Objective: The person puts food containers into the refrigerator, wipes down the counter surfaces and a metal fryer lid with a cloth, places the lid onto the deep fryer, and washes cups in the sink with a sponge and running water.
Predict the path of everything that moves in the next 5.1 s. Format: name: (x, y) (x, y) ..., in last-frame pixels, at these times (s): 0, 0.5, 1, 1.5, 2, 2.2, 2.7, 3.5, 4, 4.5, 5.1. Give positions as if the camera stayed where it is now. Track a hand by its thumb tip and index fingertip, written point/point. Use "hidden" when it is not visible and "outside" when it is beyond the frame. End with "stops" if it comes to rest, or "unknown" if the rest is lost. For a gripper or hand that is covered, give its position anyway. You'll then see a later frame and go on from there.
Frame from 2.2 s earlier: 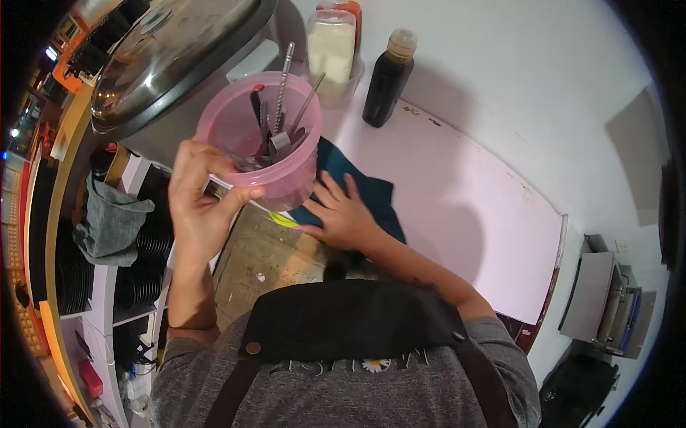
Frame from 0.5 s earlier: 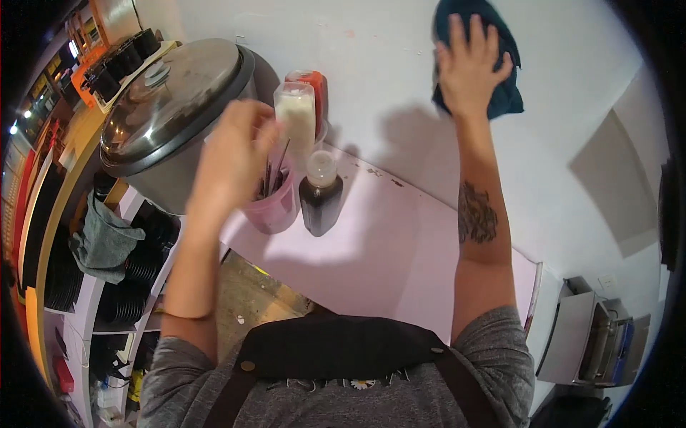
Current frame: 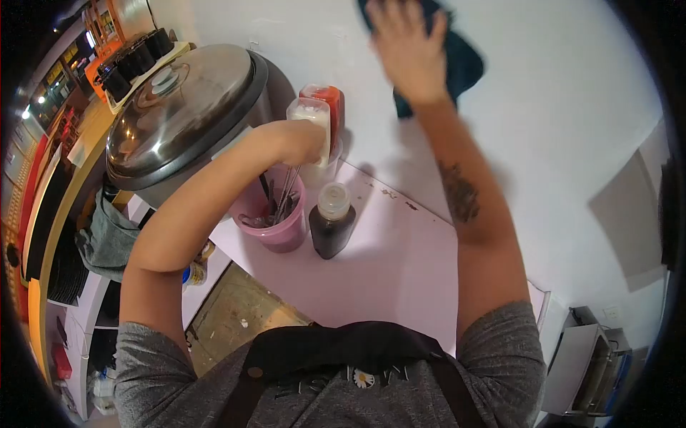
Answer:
dark teal cloth: (429, 56) (382, 195) (377, 192) (358, 190) (358, 190) (358, 190) (358, 190) (375, 197) (446, 242) (481, 272) (512, 309)
clear tub with mayonnaise and ketchup bottles: (319, 131) (314, 119) (312, 136) (311, 128) (320, 112) (330, 97) (341, 102) (353, 139) (347, 141) (327, 136) (332, 139)
left hand: (314, 155)/(306, 154) (334, 167)/(333, 160) (333, 133)/(320, 122) (307, 132)/(292, 129) (303, 122)/(298, 122) (311, 120)/(306, 120) (307, 120)/(317, 114) (309, 137)/(321, 130) (317, 155)/(326, 149) (306, 128)/(311, 133) (262, 98)/(266, 77)
right hand: (378, 50)/(371, 23) (368, 211)/(361, 197) (354, 201)/(353, 173) (325, 162)/(333, 153) (328, 148)/(340, 145) (334, 134)/(347, 129) (354, 159)/(364, 141) (326, 205)/(327, 189) (430, 242)/(442, 221) (466, 264)/(477, 253) (494, 300)/(506, 293)

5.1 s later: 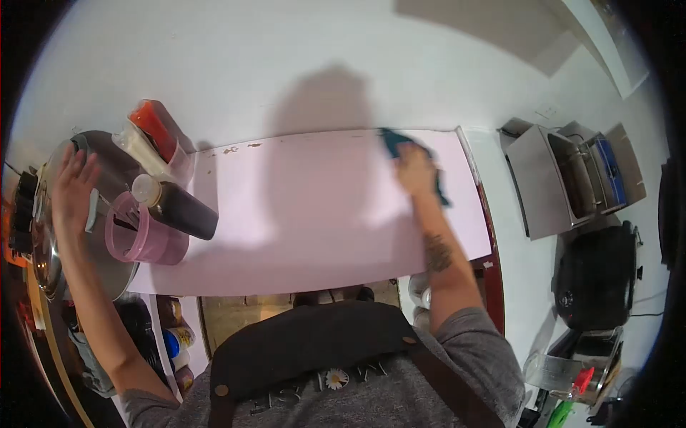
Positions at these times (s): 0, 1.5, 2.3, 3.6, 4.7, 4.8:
dark teal cloth: (412, 160) outside (428, 22) (398, 148) (515, 414) (521, 418)
left hand: (73, 164)/(75, 147) (247, 273)/(242, 262) (247, 272)/(244, 260) (260, 270)/(260, 257) (492, 398)/(496, 386) (496, 403)/(503, 392)
right hand: (393, 166)/(403, 153) outside (419, 39)/(428, 13) (374, 126)/(367, 119) outside/(551, 424) (544, 427)/(551, 419)

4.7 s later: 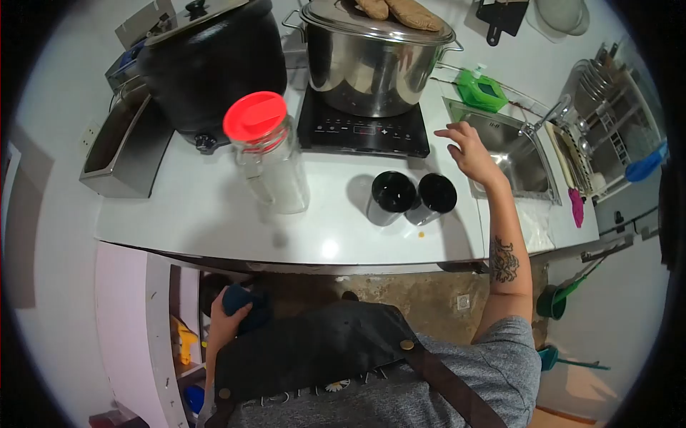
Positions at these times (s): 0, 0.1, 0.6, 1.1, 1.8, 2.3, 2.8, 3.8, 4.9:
dark teal cloth: (244, 304) (259, 296) (275, 270) (274, 274) (292, 284) (294, 280) (298, 273) (338, 271) (197, 240)
left hand: (249, 305)/(242, 292) (261, 300)/(254, 284) (282, 285)/(277, 258) (281, 290)/(275, 262) (300, 297)/(296, 272) (307, 293)/(297, 270) (309, 284)/(302, 261) (330, 300)/(338, 220) (80, 172)/(86, 159)
right hand: (453, 149)/(439, 134) (451, 144)/(432, 132) (434, 143)/(411, 131) (430, 140)/(407, 128) (426, 136)/(404, 127) (438, 144)/(422, 131) (432, 147)/(414, 130) (403, 274)/(388, 218) (205, 241)/(205, 220)

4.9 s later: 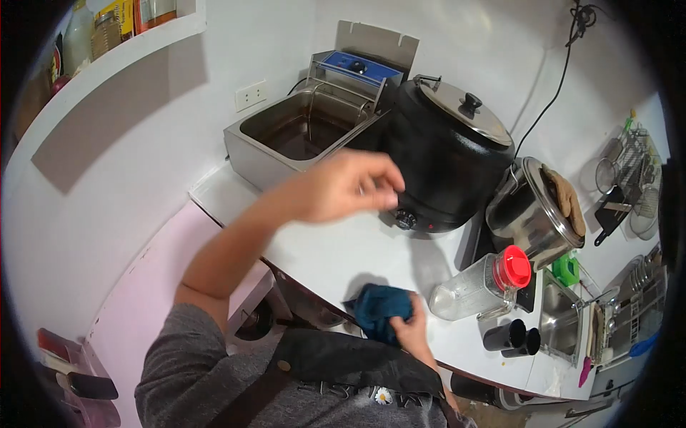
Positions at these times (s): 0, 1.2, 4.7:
dark teal cloth: (381, 310) (379, 283) hidden
left hand: (390, 197)/(395, 186) (394, 40)/(398, 29) unknown
right hand: (392, 317)/(400, 299) (378, 298)/(391, 278) unknown

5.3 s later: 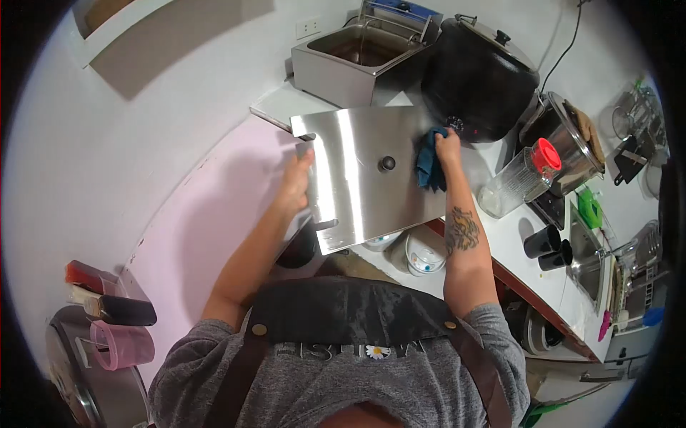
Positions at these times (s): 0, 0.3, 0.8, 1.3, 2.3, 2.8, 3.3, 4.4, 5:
dark teal cloth: (430, 160) (385, 146) (384, 150) (380, 209) (421, 178) (434, 168) (405, 136) (409, 211) (444, 170)
steel fryer lid with black knob: (377, 171) (385, 184) (382, 187) (383, 178) (390, 182) (394, 188) (392, 190) (392, 185) (316, 160)
left hand: (313, 147)/(320, 148) (328, 167)/(336, 167) (317, 174)/(335, 175) (317, 174)/(329, 172) (327, 179)/(341, 177) (330, 182)/(348, 182) (327, 180)/(349, 180) (326, 183)/(346, 179) (238, 158)/(255, 155)
right hand: (435, 133)/(444, 129) (366, 146)/(370, 133) (377, 141)/(378, 128) (376, 210)/(374, 183) (433, 166)/(445, 153) (437, 173)/(444, 160) (399, 141)/(404, 129) (406, 216)/(407, 197) (469, 138)/(452, 139)

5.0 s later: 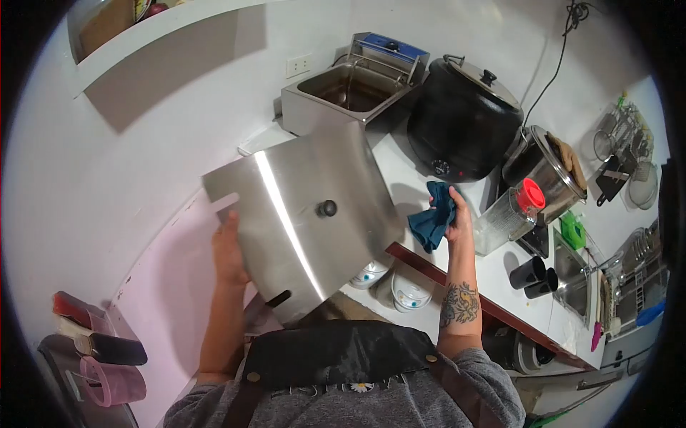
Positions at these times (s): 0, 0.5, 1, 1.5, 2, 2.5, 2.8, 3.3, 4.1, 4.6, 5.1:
dark teal cloth: (432, 217) (418, 92) (385, 32) (402, 47) (420, 44) (389, 126) (346, 145) (300, 110) (357, 148) (380, 133) (382, 181)
steel fryer lid with black knob: (311, 216) (234, 206) (207, 215) (202, 224) (193, 225) (207, 217) (211, 209) (200, 230) (197, 223) (208, 212) (243, 192)
left hand: (233, 212)/(250, 209) (148, 222)/(163, 218) (134, 244)/(142, 245) (128, 257)/(132, 256) (123, 261)/(133, 259) (136, 248)/(144, 244) (142, 235)/(151, 231) (138, 270)/(146, 265) (129, 250)/(135, 252) (136, 236)/(144, 234) (170, 195)/(183, 194)
right hand: (456, 184)/(440, 186) (415, 72)/(418, 66) (363, 28)/(363, 28) (390, 47)/(390, 47) (400, 49)/(400, 48) (388, 102)/(387, 100) (343, 141)/(339, 133) (285, 122)/(286, 120) (363, 150)/(361, 146) (384, 121)/(389, 118) (389, 169)/(388, 163)

